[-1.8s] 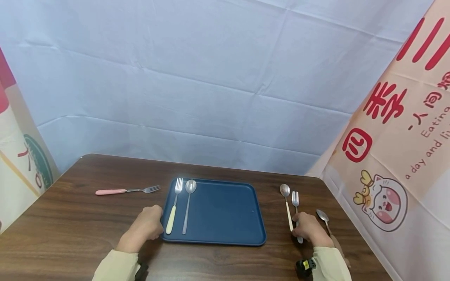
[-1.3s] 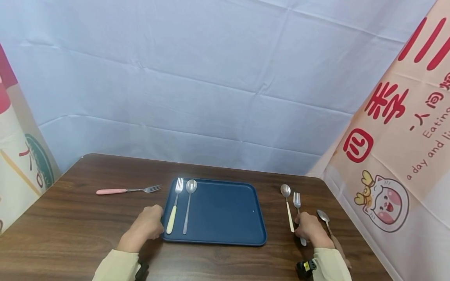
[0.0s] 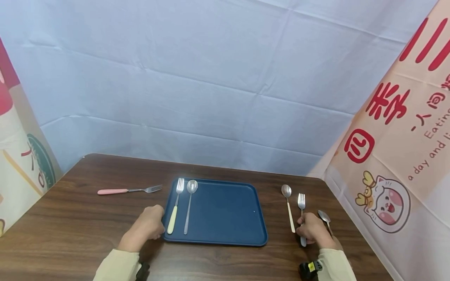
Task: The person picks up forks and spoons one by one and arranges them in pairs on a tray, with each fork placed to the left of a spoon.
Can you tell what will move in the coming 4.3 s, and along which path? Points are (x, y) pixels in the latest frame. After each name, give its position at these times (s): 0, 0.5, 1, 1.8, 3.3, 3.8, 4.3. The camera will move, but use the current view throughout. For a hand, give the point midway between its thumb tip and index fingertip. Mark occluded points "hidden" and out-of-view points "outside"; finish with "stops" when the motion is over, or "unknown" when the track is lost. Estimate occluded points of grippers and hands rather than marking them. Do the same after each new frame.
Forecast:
fork with light blue handle: (302, 218) (303, 213) (301, 213) (288, 210) (256, 206) (246, 206) (237, 207)
right hand: (305, 227) (306, 221) (304, 222) (291, 217) (260, 215) (249, 215) (239, 216)

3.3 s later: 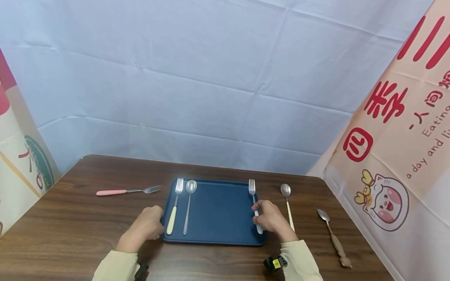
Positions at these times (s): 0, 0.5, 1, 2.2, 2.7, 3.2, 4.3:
fork with light blue handle: (255, 206) (245, 206) (237, 206) (215, 209) (210, 209) stops
right hand: (259, 214) (248, 215) (238, 216) (217, 219) (212, 219) stops

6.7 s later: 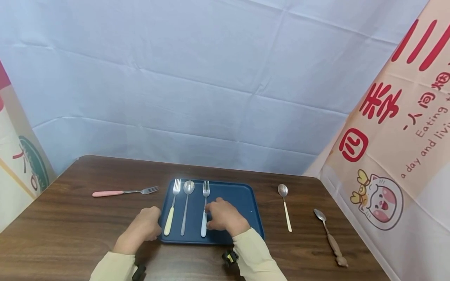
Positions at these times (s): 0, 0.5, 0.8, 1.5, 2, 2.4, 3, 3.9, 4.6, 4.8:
right hand: (212, 219) (217, 220) (224, 221) (237, 218) (250, 216) (259, 216) (270, 217) (282, 216) (292, 216) (293, 218)

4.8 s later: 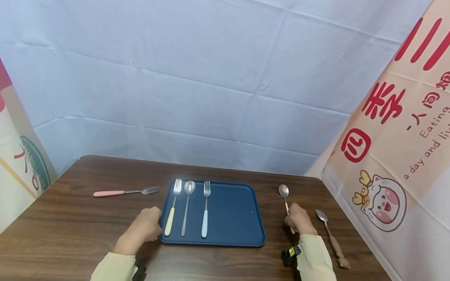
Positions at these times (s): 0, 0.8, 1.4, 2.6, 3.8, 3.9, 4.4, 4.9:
spoon with pale yellow handle: (288, 208) (287, 209) (287, 209) (285, 204) (268, 204) (267, 204) (258, 204) (246, 205)
right hand: (295, 219) (295, 223) (296, 223) (297, 217) (280, 219) (278, 219) (269, 220) (256, 220)

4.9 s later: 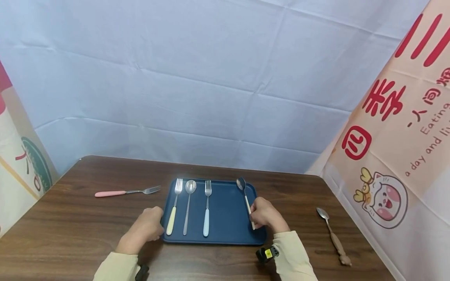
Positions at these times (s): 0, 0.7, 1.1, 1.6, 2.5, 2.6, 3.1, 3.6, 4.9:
spoon with pale yellow handle: (247, 204) (235, 205) (230, 205) (225, 205) (222, 207) stops
right hand: (258, 218) (246, 221) (240, 221) (236, 221) (231, 224) stops

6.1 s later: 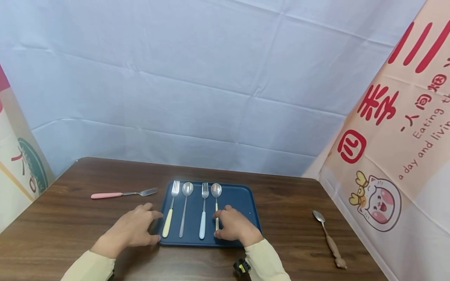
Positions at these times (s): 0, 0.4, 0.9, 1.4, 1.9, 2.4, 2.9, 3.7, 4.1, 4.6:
left hand: (166, 228) (160, 222) (141, 213) (125, 208) (121, 204) (118, 201) (111, 198) (110, 202) (109, 207) (111, 211)
right hand: (220, 227) (224, 229) (244, 228) (259, 226) (270, 234) stops

